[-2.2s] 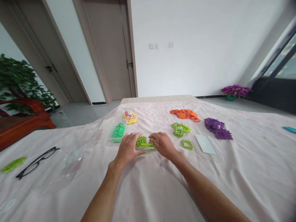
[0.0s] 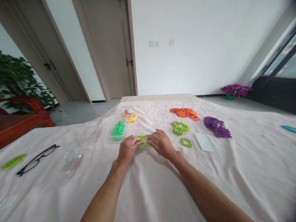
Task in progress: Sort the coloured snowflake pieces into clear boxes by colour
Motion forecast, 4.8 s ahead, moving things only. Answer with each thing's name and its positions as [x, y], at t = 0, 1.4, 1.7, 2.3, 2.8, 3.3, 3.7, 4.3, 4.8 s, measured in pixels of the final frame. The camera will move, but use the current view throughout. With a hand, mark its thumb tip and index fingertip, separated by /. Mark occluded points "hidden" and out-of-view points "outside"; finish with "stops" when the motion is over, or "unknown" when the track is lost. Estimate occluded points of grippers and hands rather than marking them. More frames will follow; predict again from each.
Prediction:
lime square frame piece: hidden hidden [147, 140] [152, 129] [150, 131] [149, 135] [150, 134] [147, 135] [146, 136]
right hand: [148, 142]/[145, 139] [147, 140]/[146, 140] [147, 140]/[148, 142] [155, 127]/[153, 127] [153, 128]/[152, 129] [151, 128]/[151, 130] [153, 129]/[152, 130] [151, 134]/[144, 133] [151, 135]/[149, 135]

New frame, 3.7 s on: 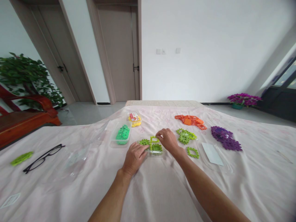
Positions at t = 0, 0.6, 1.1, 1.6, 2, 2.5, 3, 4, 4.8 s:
clear plastic box for lime pieces: [150, 148] [150, 148] [150, 149] [151, 148] [151, 148] [151, 148] [151, 148] [158, 152] [157, 152]
lime square frame piece: [155, 141] [152, 142] [152, 143] [155, 136] [156, 143] [157, 146] [163, 150] stops
left hand: [147, 152]/[149, 147] [147, 152]/[149, 147] [145, 151]/[147, 142] [145, 150]/[146, 140] [149, 154]/[147, 142] [148, 152]/[149, 149] stops
right hand: [158, 135]/[157, 137] [156, 141]/[149, 140] [156, 142]/[154, 142] [159, 136]/[157, 135] [155, 139]/[153, 138] [159, 143]/[158, 144] [158, 143]/[159, 146] [186, 142]/[185, 135] [188, 141]/[189, 136]

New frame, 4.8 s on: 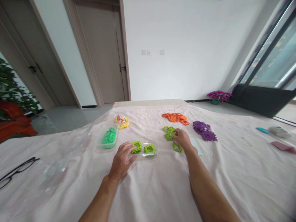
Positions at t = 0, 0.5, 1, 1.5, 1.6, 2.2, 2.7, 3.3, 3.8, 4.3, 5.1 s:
lime square window piece: [170, 136] [153, 137] [149, 149] stops
lime toothed ring piece: hidden hidden hidden hidden hidden [167, 130] [164, 128] [140, 136] [136, 145] stops
left hand: [136, 155]/[136, 148] [137, 156]/[136, 148] [137, 155]/[137, 148] [136, 154]/[137, 147] [137, 154]/[137, 147] [136, 154]/[137, 147] [136, 154]/[137, 147] [136, 153]/[131, 139] [136, 153]/[138, 149] [136, 154]/[137, 145] [138, 154]/[139, 152]
right hand: [173, 137]/[174, 132] [157, 135]/[155, 135] [150, 144]/[147, 145] [177, 139]/[175, 136] [176, 136]/[174, 132] [167, 131]/[166, 124] [165, 126]/[165, 124] [141, 135]/[140, 132] [156, 133]/[153, 131] [161, 135]/[158, 134] unknown

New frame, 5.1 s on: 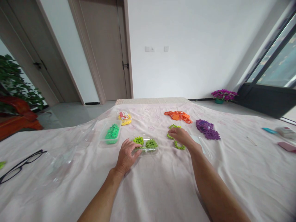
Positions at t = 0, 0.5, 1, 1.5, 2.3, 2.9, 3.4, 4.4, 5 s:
lime toothed square frame piece: [179, 146] [179, 146] [179, 146] [179, 146] [180, 145] [156, 144] stops
lime solid gear piece: hidden hidden hidden hidden hidden hidden hidden [165, 127] [142, 145]
left hand: [141, 150]/[141, 148] [135, 141]/[136, 139] [137, 142]/[139, 141] [136, 143]/[137, 143] [134, 140]/[135, 135] [137, 141]/[139, 139] [137, 142]/[139, 139] stops

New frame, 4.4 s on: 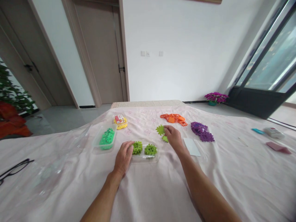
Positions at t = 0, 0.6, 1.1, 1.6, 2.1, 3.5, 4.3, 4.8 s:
lime solid gear piece: [160, 130] [137, 150] [138, 150] hidden hidden hidden hidden hidden
lime solid gear piece: [166, 139] [166, 139] [166, 139] [166, 139] [166, 139] [147, 141] hidden hidden
left hand: [132, 146]/[134, 142] [133, 149]/[135, 142] [138, 153]/[141, 146] [136, 152]/[138, 154] [140, 158]/[140, 153] [142, 158]/[138, 150] [143, 159]/[141, 154] [142, 158]/[141, 149]
right hand: [165, 129]/[163, 127] [147, 140]/[143, 135] [166, 132]/[163, 129] [167, 134]/[163, 131] [172, 134]/[169, 132] [151, 141]/[151, 140] [154, 141]/[151, 143] [172, 135]/[170, 130]

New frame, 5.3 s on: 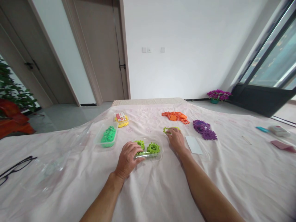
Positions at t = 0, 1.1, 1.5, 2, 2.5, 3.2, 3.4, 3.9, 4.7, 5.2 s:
lime openwork snowflake piece: [167, 130] [153, 147] [153, 147] [153, 147] hidden hidden hidden hidden hidden hidden
bright lime ring piece: [176, 131] [176, 131] [175, 129] [168, 129] [152, 144] [154, 146] [154, 146] [154, 146] hidden hidden
small lime square piece: hidden hidden hidden hidden [171, 132] [170, 132] [170, 132] [165, 133] [138, 140] [138, 144]
left hand: [145, 158]/[143, 151] [145, 157]/[142, 149] [144, 157]/[143, 148] [144, 157]/[143, 147] [144, 156]/[143, 147] [144, 156]/[143, 147] [144, 156]/[143, 147] [134, 148]/[137, 140] [133, 146]/[135, 139] [133, 146]/[136, 142]
right hand: [168, 133]/[166, 133] [154, 133]/[151, 133] [175, 135]/[174, 131] [168, 132]/[166, 128] [158, 148]/[152, 145] [162, 136]/[159, 131] [167, 137]/[169, 132] [168, 136]/[166, 137] [145, 141]/[143, 141] [143, 143]/[141, 144]

